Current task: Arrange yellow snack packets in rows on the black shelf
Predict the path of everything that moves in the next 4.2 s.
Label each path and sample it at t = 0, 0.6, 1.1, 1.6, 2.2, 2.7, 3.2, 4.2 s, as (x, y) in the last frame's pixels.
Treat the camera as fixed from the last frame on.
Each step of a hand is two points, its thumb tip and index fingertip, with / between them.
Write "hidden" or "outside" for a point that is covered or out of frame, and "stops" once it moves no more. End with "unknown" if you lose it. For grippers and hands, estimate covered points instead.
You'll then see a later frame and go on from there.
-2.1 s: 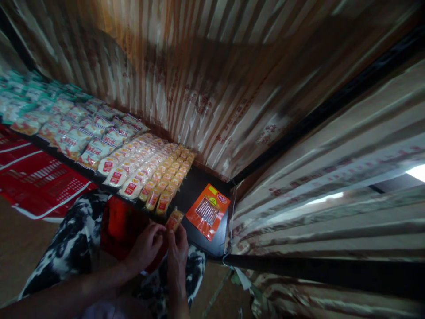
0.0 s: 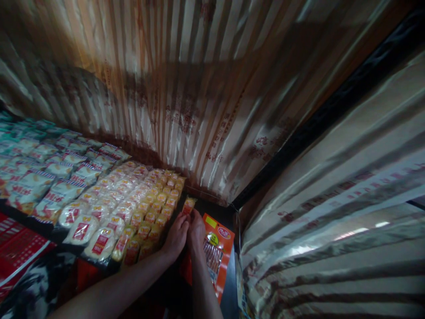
yellow snack packet with red label: (188, 207) (191, 196) (189, 190) stops
left hand: (186, 222)/(189, 216) (189, 206)/(192, 201) (189, 201)/(191, 195) (189, 199)/(190, 194) (189, 199)/(191, 195) (190, 201)/(192, 196) (191, 212)/(196, 210) (133, 273)/(127, 251)
right hand: (190, 216)/(189, 211) (193, 203)/(193, 200) (192, 196)/(190, 194) (191, 195)/(191, 192) (190, 197)/(190, 195) (191, 199)/(191, 195) (192, 211)/(190, 205) (152, 269)/(154, 255)

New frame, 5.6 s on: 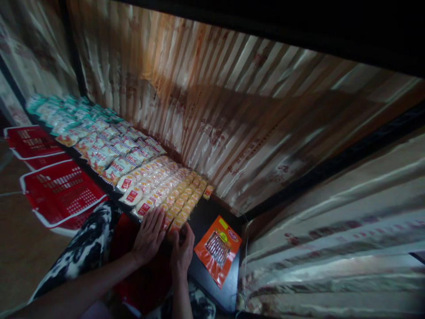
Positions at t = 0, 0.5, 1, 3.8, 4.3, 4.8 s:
left hand: (162, 231)/(164, 213) (165, 231)/(168, 215) (169, 235)/(174, 220) unknown

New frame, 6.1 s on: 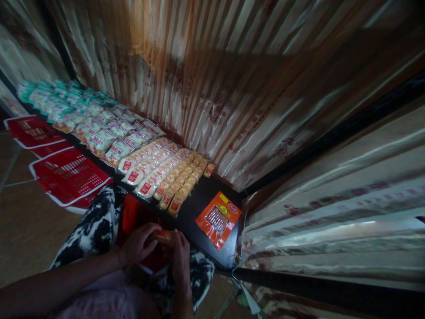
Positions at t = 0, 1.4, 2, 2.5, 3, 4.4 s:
yellow snack packet with red label: (164, 236) (182, 220) (183, 220) (185, 218) (185, 218) (189, 217)
left hand: (156, 240)/(162, 232) (175, 221)/(176, 227) (178, 218)/(178, 226) (182, 218)/(182, 223) (181, 219)/(183, 224) (182, 227)/(183, 220)
right hand: (176, 230)/(170, 238) (185, 229)/(185, 224) (186, 228)/(187, 224) (188, 228)/(189, 221) (191, 227)/(189, 222) (188, 225)/(186, 219)

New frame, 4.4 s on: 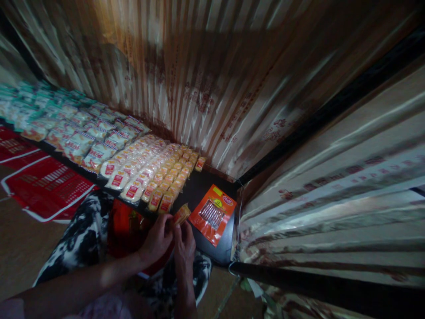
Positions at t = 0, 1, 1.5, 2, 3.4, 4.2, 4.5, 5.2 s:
yellow snack packet with red label: (180, 216) (182, 214) (188, 207) (188, 201) (198, 181) (201, 172) (201, 170) (200, 168)
left hand: (173, 228)/(174, 221) (170, 229)/(174, 217) (178, 220)/(180, 210) (182, 213)/(182, 205) (196, 193)/(197, 188) (200, 183)/(200, 179) (200, 181)/(201, 176) (201, 180)/(202, 175)
right hand: (178, 225)/(178, 219) (181, 223)/(181, 218) (188, 216)/(190, 210) unknown

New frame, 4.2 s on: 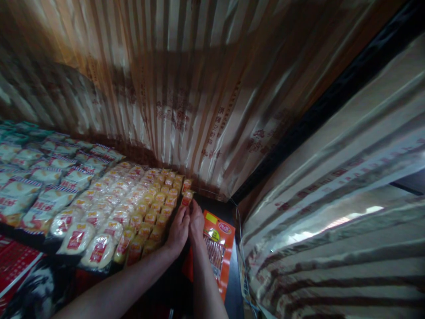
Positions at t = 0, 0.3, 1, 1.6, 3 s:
left hand: (187, 215)/(187, 207) (187, 212)/(188, 205) (189, 211)/(189, 202) (186, 209)/(187, 200) (186, 206)/(188, 197)
right hand: (190, 208)/(191, 200) (189, 206)/(191, 198) (188, 203)/(189, 196) (189, 200)/(192, 195) (190, 193)/(187, 187)

